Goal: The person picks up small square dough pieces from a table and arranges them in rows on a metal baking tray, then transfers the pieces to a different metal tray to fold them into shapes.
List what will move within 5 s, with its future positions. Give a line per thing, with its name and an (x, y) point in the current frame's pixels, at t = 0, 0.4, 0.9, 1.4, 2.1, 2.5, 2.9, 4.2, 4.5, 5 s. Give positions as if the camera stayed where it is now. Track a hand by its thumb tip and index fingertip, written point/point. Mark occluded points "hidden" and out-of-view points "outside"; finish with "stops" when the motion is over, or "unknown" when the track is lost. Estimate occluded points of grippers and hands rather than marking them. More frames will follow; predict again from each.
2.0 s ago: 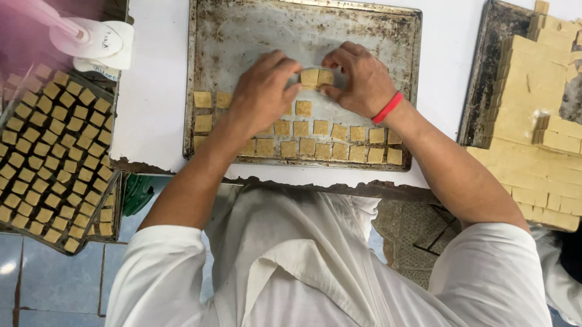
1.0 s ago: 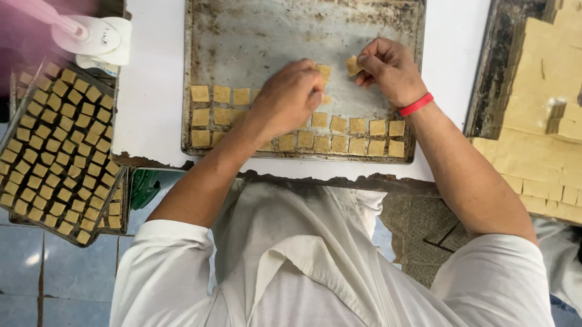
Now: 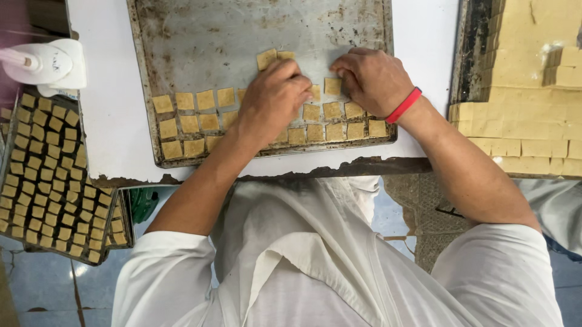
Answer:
square dough piece: (333, 86) (324, 97) stops
square dough piece: hidden hidden hidden hidden (259, 55) (287, 65) (361, 88) (364, 92) stops
square dough piece: hidden hidden hidden hidden hidden (352, 39) (384, 47) (378, 83) (390, 87) (390, 87)
square dough piece: hidden hidden hidden hidden hidden hidden hidden (368, 58) (370, 67) (380, 67)
left hand: (311, 97)/(307, 85) (289, 78)/(283, 64) (277, 74)/(270, 54) (274, 67)/(267, 63) (257, 55)/(255, 56) (289, 61)/(288, 64) (356, 76)/(357, 74) (369, 62)/(365, 56) (356, 61)/(352, 52) (274, 69)/(269, 57)
right hand: (343, 71)/(339, 68) (322, 70)/(324, 57) (298, 63)/(298, 52) (296, 71)/(299, 57) (301, 62)/(302, 58) (357, 37)/(359, 26) (387, 45)/(391, 39) (384, 90)/(389, 72) (388, 74)/(396, 60) (345, 64)/(348, 49)

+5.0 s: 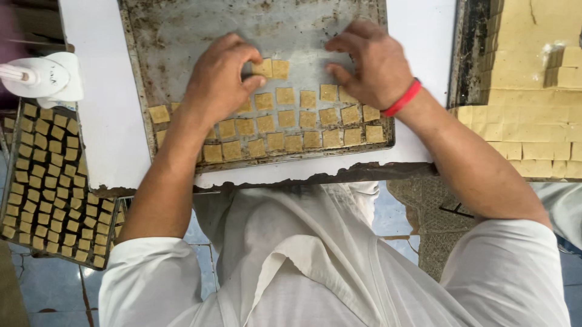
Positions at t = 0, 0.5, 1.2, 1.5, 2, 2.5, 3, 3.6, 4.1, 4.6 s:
square dough piece: (262, 69) (264, 71) (266, 69) (274, 71) (274, 73) (279, 76) (274, 77) stops
square dough piece: (281, 69) (278, 68) (282, 70) (283, 71) (283, 71) (297, 73) stops
square dough piece: hidden (256, 51) (244, 74) hidden hidden hidden (259, 83) stops
square dough piece: hidden hidden (278, 62) (307, 35) (317, 69) stops
small stack of dough squares: hidden hidden hidden hidden hidden hidden hidden (470, 121) (471, 118) (481, 86)
left hand: (262, 75)/(256, 63) (246, 54)/(242, 58) (254, 77)/(247, 75) (260, 78)/(253, 70) (272, 87)/(268, 64) (265, 86)/(259, 66) (210, 67)/(203, 57) (149, 59)/(137, 40) (156, 64)/(146, 48) (138, 44)/(129, 26)
right hand: (333, 67)/(335, 51) (283, 79)/(283, 57) (273, 60)/(275, 62) (304, 30)/(303, 38) (306, 61)/(306, 53) (294, 80)/(295, 61) (407, 42)/(415, 22) (482, 113)/(476, 101) (477, 125)/(477, 108) (477, 92)/(479, 81)

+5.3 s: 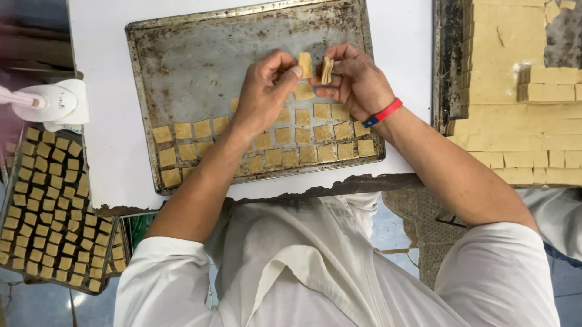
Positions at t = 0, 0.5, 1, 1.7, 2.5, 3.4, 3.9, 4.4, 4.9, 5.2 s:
small stack of dough squares: (326, 70) (360, 59) (351, 65) (338, 69) (297, 89) (223, 89) (212, 82) (200, 102) (214, 108) (214, 108)
square dough piece: (305, 64) (323, 93) (333, 93) stops
square dough piece: hidden hidden hidden hidden hidden hidden (160, 86) (178, 107) (196, 110) (196, 110)
left hand: (303, 73)/(300, 80) (296, 84)/(314, 78) (324, 87)/(321, 77) (315, 71)/(313, 76) (214, 99)/(211, 107) (215, 94)/(213, 96) (170, 86)/(172, 89) (190, 107)/(179, 91) (164, 74)/(162, 60) (124, 77)/(128, 65)
right hand: (336, 63)/(327, 58) (366, 55)/(363, 44) (357, 59)/(357, 50) (340, 70)/(342, 72) (306, 87)/(291, 77) (223, 86)/(221, 71) (215, 80)/(219, 83) (212, 108)/(196, 93) (231, 116)/(222, 97) (321, 106)/(319, 85)

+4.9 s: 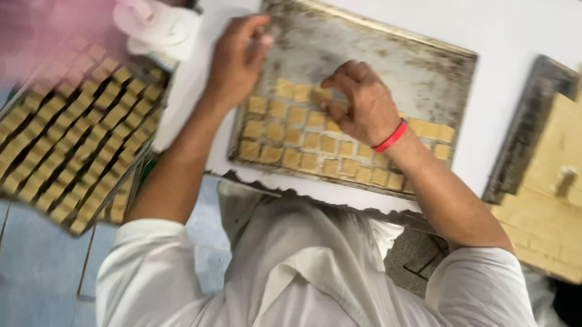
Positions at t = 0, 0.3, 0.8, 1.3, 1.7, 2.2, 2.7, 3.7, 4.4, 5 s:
small stack of dough squares: hidden hidden (511, 189) (499, 185) (499, 183) (521, 179) (339, 87) (307, 75) (318, 67) (284, 59)
left hand: (266, 42)/(265, 28) (230, 30)/(231, 20) (209, 41)/(212, 31) (195, 38)/(203, 48) (205, 40)/(211, 52) (219, 33)/(224, 43) (326, 88)/(323, 82) (295, 73)/(296, 75) (276, 75)/(274, 65) (268, 59)/(267, 58)
right hand: (325, 106)/(325, 86) (412, 126)/(419, 107) (575, 161)/(581, 149) (498, 189)/(497, 178) (499, 191)/(503, 183) (513, 182)/(510, 172) (339, 93)/(335, 77) (308, 71)/(307, 58) (322, 61)/(324, 54) (301, 52)/(297, 46)

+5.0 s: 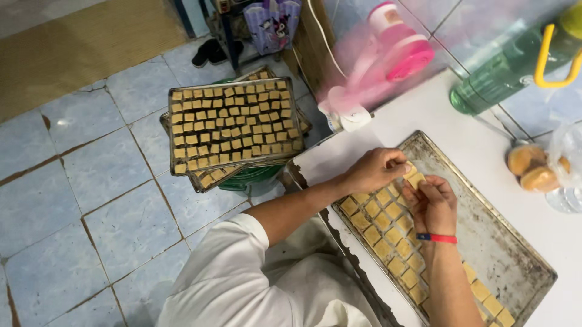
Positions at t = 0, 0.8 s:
small stack of dough squares: (416, 179) (419, 199)
right hand: (425, 184)/(426, 180) (425, 195)/(423, 199)

